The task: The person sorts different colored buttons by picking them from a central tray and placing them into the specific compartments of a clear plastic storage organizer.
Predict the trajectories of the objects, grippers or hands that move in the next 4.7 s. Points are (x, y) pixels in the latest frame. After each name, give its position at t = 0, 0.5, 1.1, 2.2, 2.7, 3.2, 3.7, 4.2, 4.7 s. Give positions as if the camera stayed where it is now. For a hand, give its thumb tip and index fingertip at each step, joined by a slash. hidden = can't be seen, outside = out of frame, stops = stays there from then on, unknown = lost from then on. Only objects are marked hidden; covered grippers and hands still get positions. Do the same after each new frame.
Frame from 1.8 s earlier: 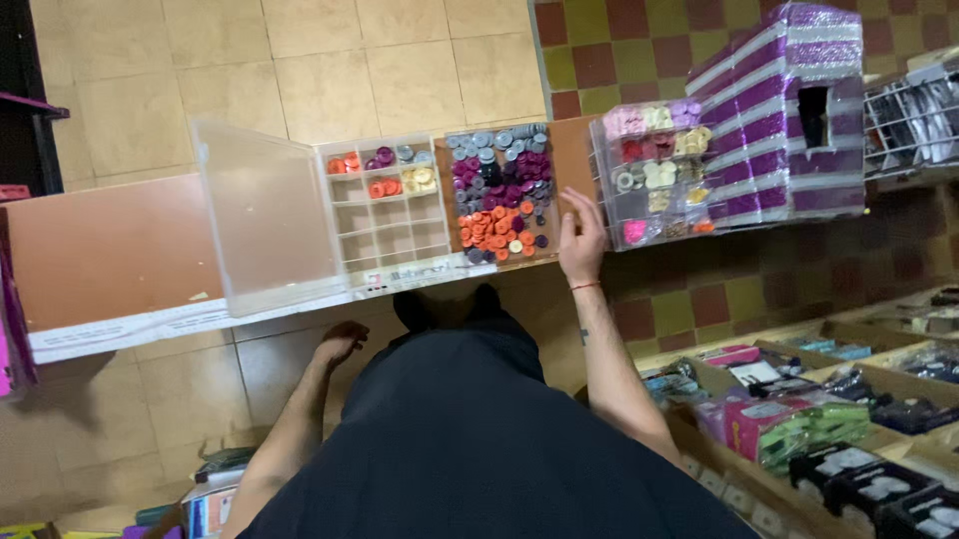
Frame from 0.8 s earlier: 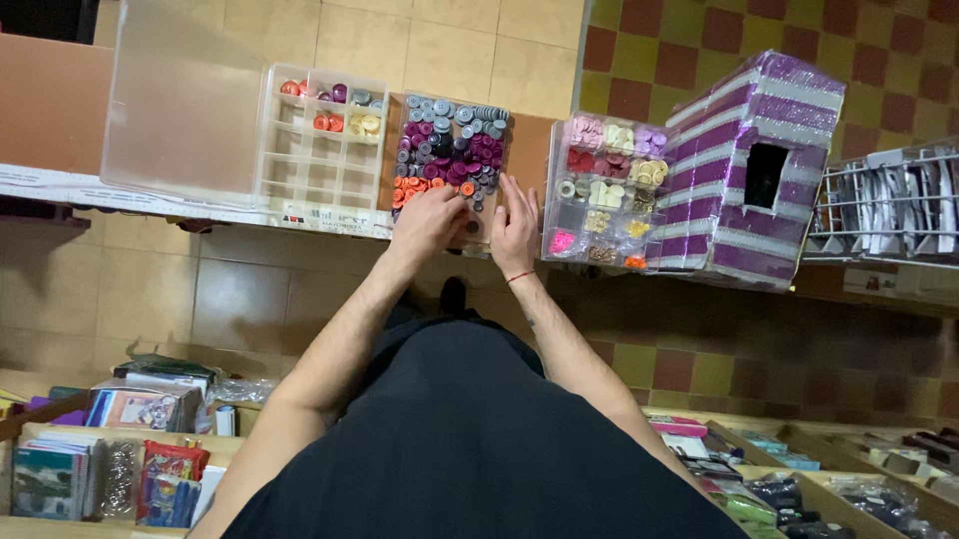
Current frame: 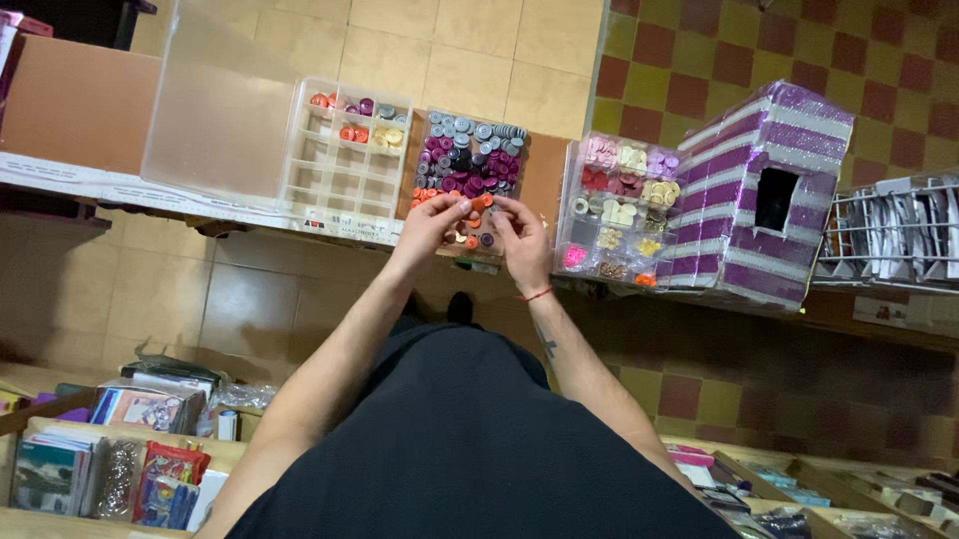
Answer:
orange button: (477, 204) (481, 203) (471, 204) (478, 164) (446, 169) (366, 151) (331, 130) (313, 129) (313, 129)
left hand: (470, 204)/(470, 204) (471, 211)/(480, 207) (440, 206)/(452, 215) (316, 296)/(317, 303) (298, 275)/(302, 280) (277, 269)/(284, 275) (275, 266)/(286, 276) (269, 259)/(276, 267) (291, 264)/(295, 268)
right hand: (496, 216)/(495, 196) (480, 210)/(485, 188) (479, 204)/(475, 198) (475, 161)/(475, 157) (440, 165)/(444, 160) (362, 143)/(366, 134) (326, 127)/(324, 112) (385, 115)/(374, 102) (516, 209)/(516, 181)

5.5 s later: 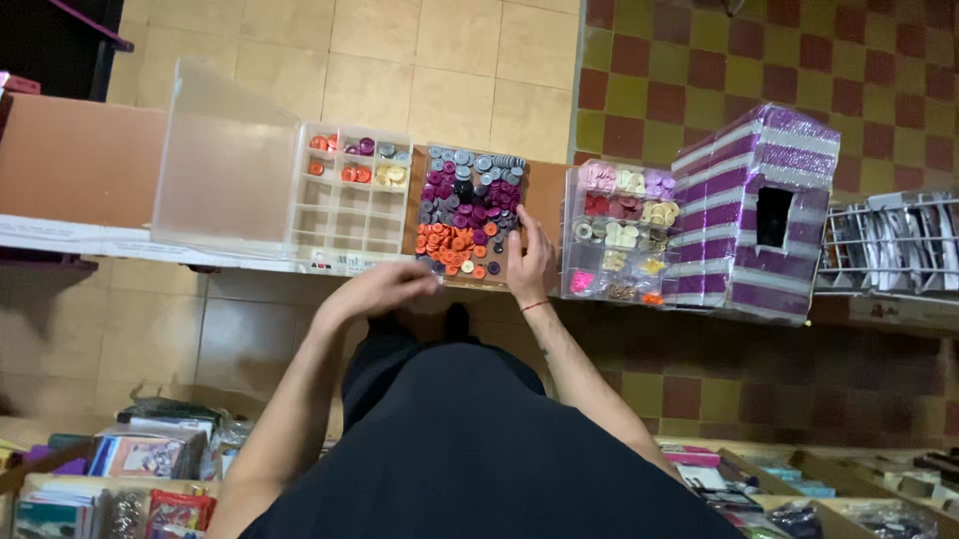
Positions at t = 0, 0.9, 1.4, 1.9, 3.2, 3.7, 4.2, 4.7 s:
purple button: hidden (488, 202) (480, 209) (447, 211) (380, 135) (374, 150) hidden hidden
left hand: (432, 288)/(438, 292) (491, 205)/(493, 194) (474, 214)/(475, 199) (431, 235)/(431, 225) (286, 302)/(292, 308) (288, 296)/(294, 303) (288, 291)/(294, 295) (315, 294)/(320, 298)
right hand: (515, 231)/(517, 209) (519, 235)/(528, 208) (493, 216)/(485, 204) (449, 220)/(450, 193) (381, 142)/(393, 128) (375, 154)/(372, 142) (451, 147)/(443, 133) (523, 192)/(525, 169)

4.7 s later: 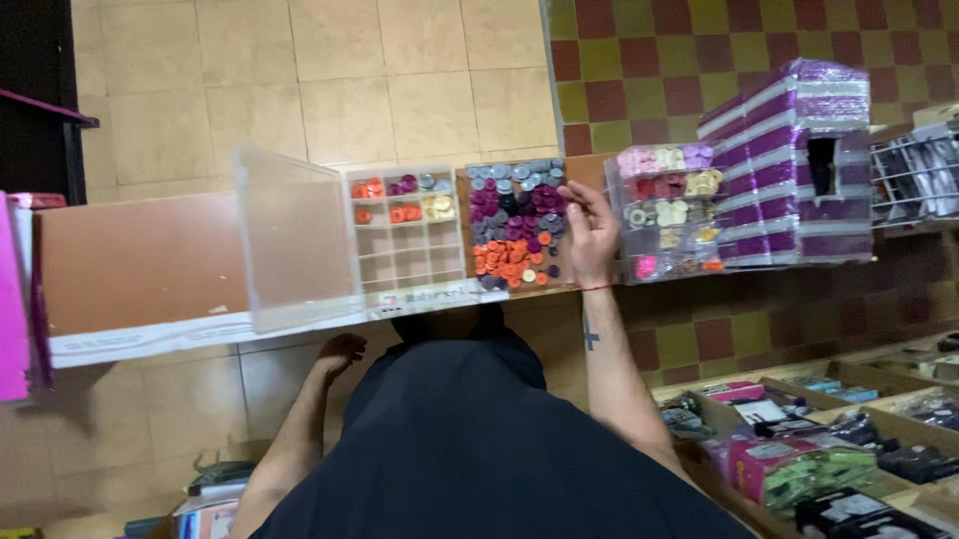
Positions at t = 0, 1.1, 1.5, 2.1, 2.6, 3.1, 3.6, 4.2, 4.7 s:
purple button: hidden hidden (517, 217) (525, 228) (530, 238) (517, 234) (483, 218) (427, 188) (412, 187)
left hand: (365, 338)/(368, 339) (508, 228)/(506, 221) (522, 223)/(512, 212) (521, 234)/(517, 226) (520, 246)/(526, 241) (483, 255)/(490, 251) (410, 348)/(415, 350) (363, 360)/(363, 370) (349, 342)/(354, 347)
right hand: (571, 204)/(569, 182) (571, 237)/(568, 215) (574, 237)/(571, 215) (556, 227)/(546, 216) (529, 243)/(528, 232) (516, 249)/(514, 220) (489, 213)/(485, 213) (428, 189)/(429, 174) (417, 184)/(412, 185)

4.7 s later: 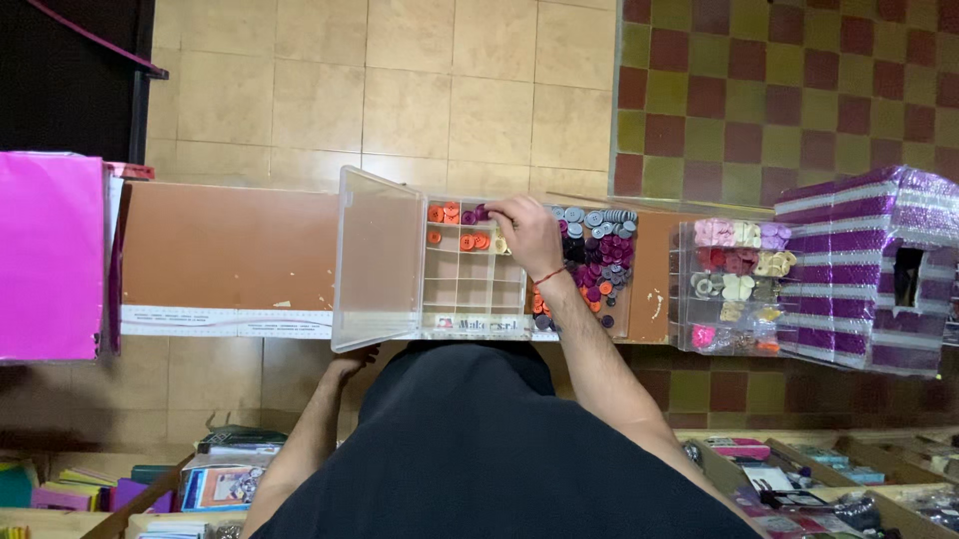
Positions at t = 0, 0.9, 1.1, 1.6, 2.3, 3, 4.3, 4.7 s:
purple button: hidden hidden hidden hidden hidden (590, 276) (589, 270) (565, 260)
left hand: (381, 339)/(383, 343) (390, 338)/(392, 340) (414, 343)/(414, 346) (547, 369)/(544, 376) (563, 281)/(569, 256) (590, 279)/(581, 266) (503, 364)/(504, 363) (444, 376)/(441, 377)
right hand: (490, 210)/(484, 210) (642, 250)/(637, 231) (645, 261)/(641, 240) (636, 282)/(630, 253) (626, 290)/(632, 260) (634, 284)/(632, 265) (598, 262)/(595, 269) (578, 254)/(573, 257)

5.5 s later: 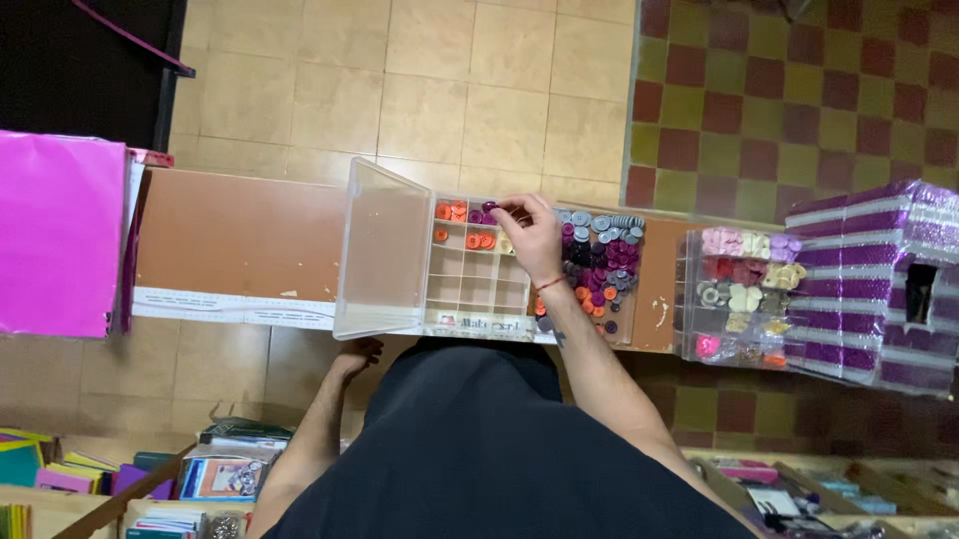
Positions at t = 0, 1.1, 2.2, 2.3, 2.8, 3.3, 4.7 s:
purple button: hidden hidden hidden hidden (584, 264) (597, 270) (607, 286)
left hand: (383, 340)/(386, 341) (399, 330)/(397, 333) (601, 283)/(599, 274) (599, 268)/(588, 264) (586, 268)/(585, 261) (598, 276)/(587, 261) (572, 343)/(568, 365)
right hand: (494, 211)/(501, 204) (659, 248)/(654, 224) (633, 295)/(635, 264) (632, 295)/(635, 264) (628, 296)/(634, 265) (637, 293)/(641, 263) (617, 287)/(611, 275)

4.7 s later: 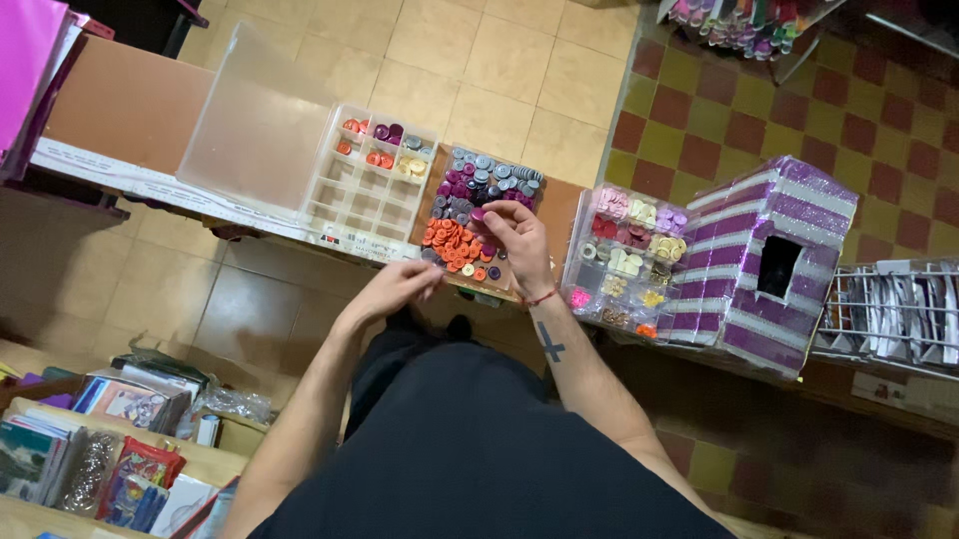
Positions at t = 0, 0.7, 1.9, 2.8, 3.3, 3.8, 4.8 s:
purple button: (478, 214) (474, 204) (397, 131) hidden hidden hidden hidden
left hand: (441, 271)/(435, 293) (352, 330)/(355, 332) (288, 261)/(295, 271) (300, 253)/(306, 263) (342, 275)/(342, 281) (435, 298)/(440, 305) (481, 212)/(483, 203)
right hand: (487, 215)/(485, 205) (479, 205)/(480, 197) (405, 135)/(404, 124) (521, 196)/(525, 168) (549, 236)/(543, 216) (533, 249)/(528, 224) (532, 250)/(539, 221)

